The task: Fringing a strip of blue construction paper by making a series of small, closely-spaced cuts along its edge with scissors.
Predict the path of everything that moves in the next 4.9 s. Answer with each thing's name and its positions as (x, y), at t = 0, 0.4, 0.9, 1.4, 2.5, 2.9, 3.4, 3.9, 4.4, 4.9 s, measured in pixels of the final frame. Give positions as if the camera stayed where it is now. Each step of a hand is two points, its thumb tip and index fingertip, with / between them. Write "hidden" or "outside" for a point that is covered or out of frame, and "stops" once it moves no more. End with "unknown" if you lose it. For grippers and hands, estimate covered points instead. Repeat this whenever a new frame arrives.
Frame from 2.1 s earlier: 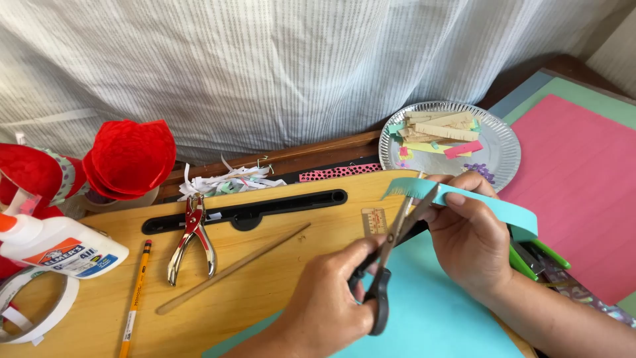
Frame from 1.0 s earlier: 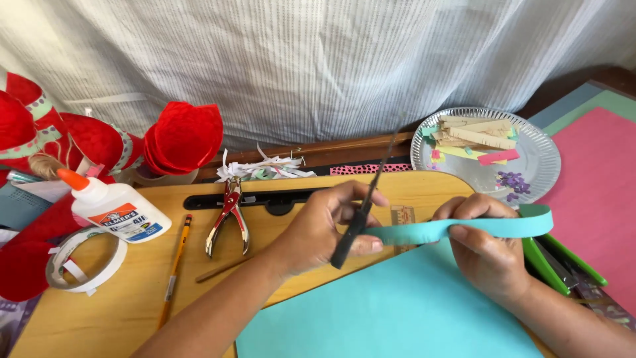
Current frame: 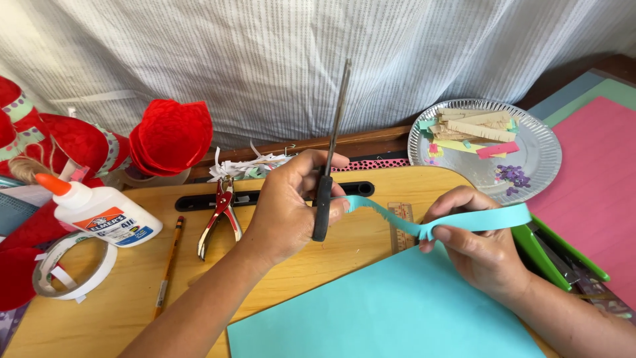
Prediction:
black-handled scissors: (327, 169) (374, 201) (416, 245) (418, 246) (415, 236) (416, 238) stops
fringed blue paper strip: (452, 222) (502, 190) (525, 195) (490, 209) (481, 215) (481, 216) (477, 218) (474, 217) (483, 216) (478, 215)
left hand: (350, 206)/(346, 169) (392, 246)/(383, 195) (417, 301)/(411, 260) (413, 291)/(411, 254) (409, 281)/(417, 228) (408, 284)/(416, 233) (409, 284)/(416, 235) (395, 288)/(414, 230) (400, 294)/(416, 232) (401, 293)/(415, 233)
right hand: (438, 233)/(436, 215) (472, 184)/(481, 176) (489, 184)/(495, 186) (465, 204)/(471, 198) (448, 209)/(436, 210) (451, 213)/(446, 209) (446, 217)/(441, 219) (445, 218)/(442, 217) (454, 211)/(455, 214) (452, 213)/(447, 213)

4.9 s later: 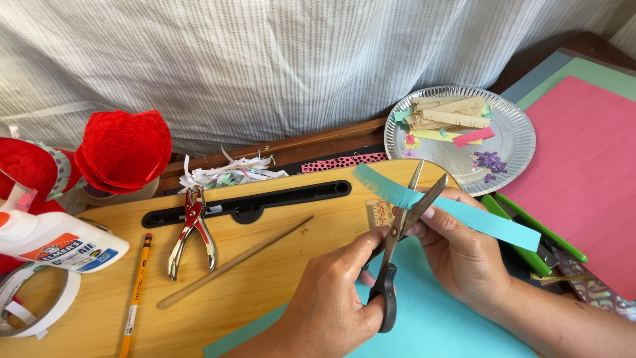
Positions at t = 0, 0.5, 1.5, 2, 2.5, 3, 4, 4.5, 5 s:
right hand: (426, 208)/(421, 209) (422, 210)/(416, 207) (417, 214)/(405, 213) (425, 208)/(413, 208) stops

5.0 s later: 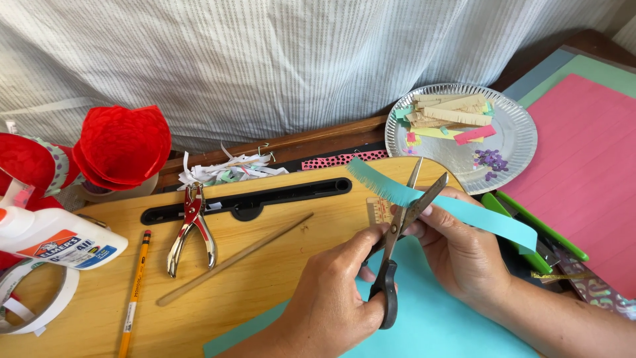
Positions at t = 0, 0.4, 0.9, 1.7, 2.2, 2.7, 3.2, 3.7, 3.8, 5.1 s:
right hand: (422, 204)/(413, 208) (419, 206)/(409, 209) (418, 206)/(407, 206) (414, 206)/(400, 209) (412, 207)/(399, 211) (428, 204)/(425, 207) (425, 206)/(417, 205) (422, 207)/(417, 210) (421, 208)/(417, 210) (418, 208)/(408, 207)

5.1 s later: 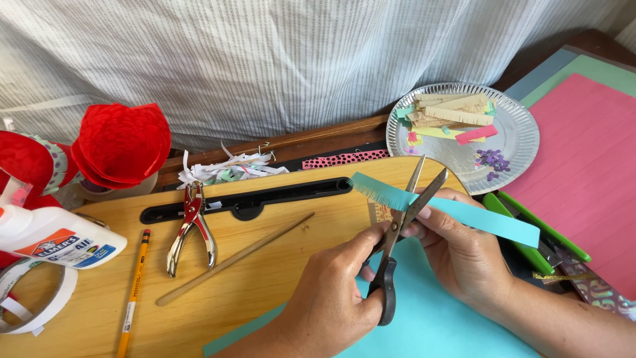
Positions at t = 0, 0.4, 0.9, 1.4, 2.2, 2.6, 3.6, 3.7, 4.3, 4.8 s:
black-handled scissors: (392, 236) (392, 235) (394, 236) (382, 228) (283, 177) (349, 201) (360, 207) (360, 206) (354, 187) (378, 303)
fringed blue paper strip: (451, 209) (450, 208) (451, 205) (458, 194) (461, 189) (421, 217) (425, 230) (425, 233) (417, 211) (447, 176)
left hand: (375, 289)/(394, 228) (376, 287)/(393, 228) (390, 295)/(398, 234) (394, 282)/(395, 237) (319, 194)/(298, 168) (370, 243)/(362, 200) (373, 251)/(372, 212) (372, 252)/(372, 210) (359, 235)/(355, 199) (335, 318)/(350, 299)
right hand: (420, 208)/(410, 208) (421, 208)/(412, 212) (426, 205)/(419, 201) (437, 194)/(441, 194) (427, 199)/(433, 182) (386, 244)/(388, 221) (385, 254)/(369, 217) (382, 258)/(368, 218) (395, 227)/(395, 213) (427, 182)/(422, 186)

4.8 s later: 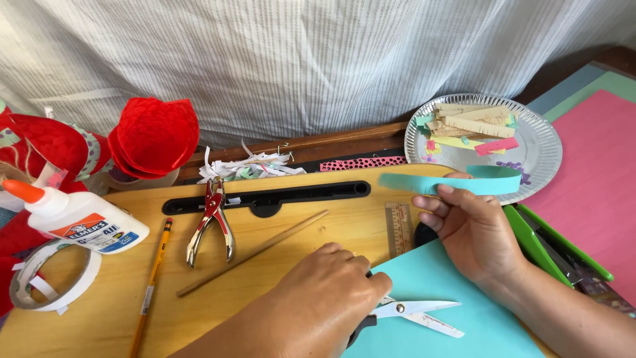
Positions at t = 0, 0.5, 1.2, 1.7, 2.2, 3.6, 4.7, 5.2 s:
fringed blue paper strip: (467, 186) (458, 194) (441, 206) (448, 196) (447, 202) (444, 208) (440, 212) (439, 215)
left hand: (349, 320)/(364, 302) (386, 265)/(374, 230) (371, 221)/(369, 225) (362, 216)/(361, 222) (362, 214)/(359, 220) (366, 226)/(360, 226) (339, 200)/(334, 203) (365, 216)/(356, 206)
right hand: (446, 191)/(441, 194) (454, 201)/(452, 185) (414, 217)/(410, 194) (419, 207)/(420, 196) (409, 228)/(409, 198) (413, 224)/(418, 203) (425, 218)/(429, 202) (423, 224)/(429, 189)

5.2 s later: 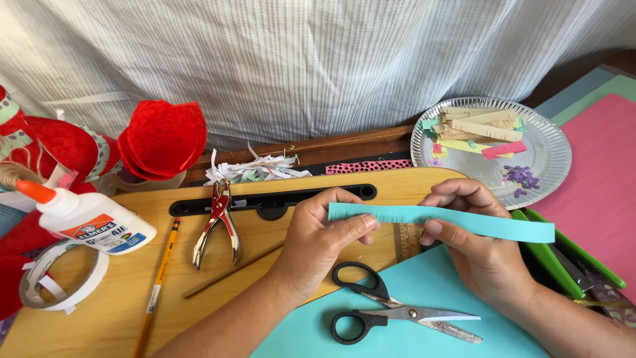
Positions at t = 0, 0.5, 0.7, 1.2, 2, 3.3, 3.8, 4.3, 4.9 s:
black-handled scissors: (402, 312) (402, 312) (402, 312) (402, 312) (402, 312) (402, 312) (402, 312) (402, 312) (415, 319)
fringed blue paper strip: (447, 219) (445, 233) (441, 232) (455, 218) (441, 236) (461, 226) (448, 212) (438, 217) (457, 203)
left hand: (373, 219)/(363, 209) (394, 239)/(385, 231) (393, 238)/(383, 234) (374, 218)/(370, 223) (397, 237)/(387, 236) (373, 216)/(369, 221) (356, 204)/(356, 206) (374, 217)/(365, 211) (386, 327)/(377, 324)
right hand: (430, 227)/(437, 193) (413, 243)/(415, 227) (412, 242)/(413, 225) (425, 223)/(427, 213) (407, 253)/(410, 229) (423, 232)/(424, 211) (448, 216)/(433, 209) (444, 218)/(437, 217) (459, 200)/(463, 197)

